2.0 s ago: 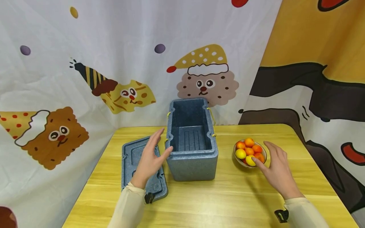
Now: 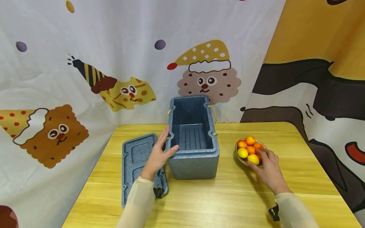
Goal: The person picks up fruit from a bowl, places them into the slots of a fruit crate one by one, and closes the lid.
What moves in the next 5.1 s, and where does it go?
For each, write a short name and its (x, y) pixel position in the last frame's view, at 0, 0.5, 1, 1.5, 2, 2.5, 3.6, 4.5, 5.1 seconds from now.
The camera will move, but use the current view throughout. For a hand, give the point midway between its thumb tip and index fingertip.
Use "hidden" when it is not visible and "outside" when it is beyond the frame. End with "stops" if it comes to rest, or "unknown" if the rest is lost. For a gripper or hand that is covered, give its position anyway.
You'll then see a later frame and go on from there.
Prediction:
yellow lemon: (253, 159) (254, 159) (254, 157) (255, 156) (246, 139) (228, 126) (200, 128) (197, 130) (197, 132)
right hand: (255, 157) (254, 157) (253, 157) (254, 155) (246, 137) (227, 126) (197, 128) (194, 131) (193, 132)

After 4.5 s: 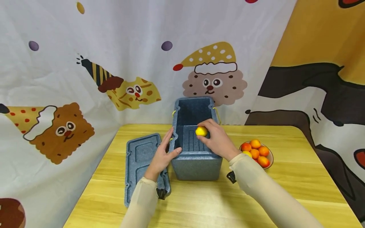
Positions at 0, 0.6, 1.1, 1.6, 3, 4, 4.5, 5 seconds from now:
yellow lemon: (201, 132) (201, 134) (186, 134) stops
right hand: (198, 133) (197, 134) (197, 133) (198, 133) (259, 139) (247, 152) (245, 156) (245, 157)

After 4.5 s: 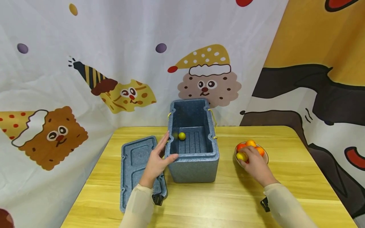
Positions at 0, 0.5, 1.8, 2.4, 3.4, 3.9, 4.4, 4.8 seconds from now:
yellow lemon: (242, 156) (241, 156) (242, 155) (242, 143) (230, 127) (222, 127) (214, 127) (208, 130)
right hand: (241, 156) (240, 158) (240, 156) (241, 143) (228, 127) (221, 127) (213, 128) (206, 130)

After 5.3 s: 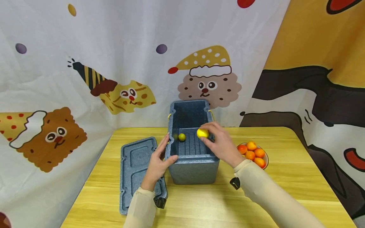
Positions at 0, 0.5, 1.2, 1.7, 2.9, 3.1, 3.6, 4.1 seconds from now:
right hand: (200, 134) (197, 136) (196, 137) (195, 138) (203, 134) (210, 133) (229, 133) (250, 137)

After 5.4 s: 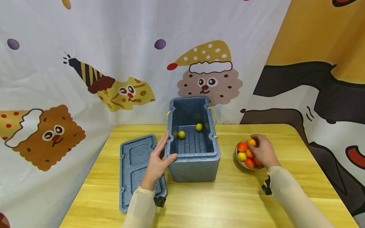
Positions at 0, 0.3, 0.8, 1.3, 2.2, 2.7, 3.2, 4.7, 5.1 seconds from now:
small orange fruit: (252, 143) (251, 143) (251, 144) (251, 144) (251, 139) (245, 132) (234, 125) (202, 133) (197, 135)
right hand: (252, 141) (252, 142) (251, 142) (251, 143) (251, 138) (245, 131) (235, 125) (199, 133) (195, 136)

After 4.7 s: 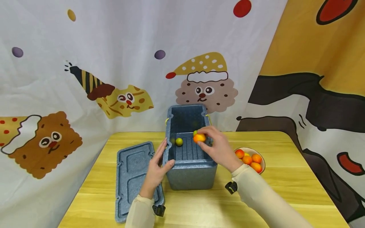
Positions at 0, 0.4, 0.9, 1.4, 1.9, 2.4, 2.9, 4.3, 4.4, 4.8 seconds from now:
small orange fruit: (200, 138) (195, 140) (194, 142) (193, 143) (193, 155) hidden hidden hidden hidden hidden
right hand: (198, 139) (193, 142) (191, 142) (191, 144) (191, 143) (192, 142) (192, 142) (242, 145) (243, 147) (246, 153)

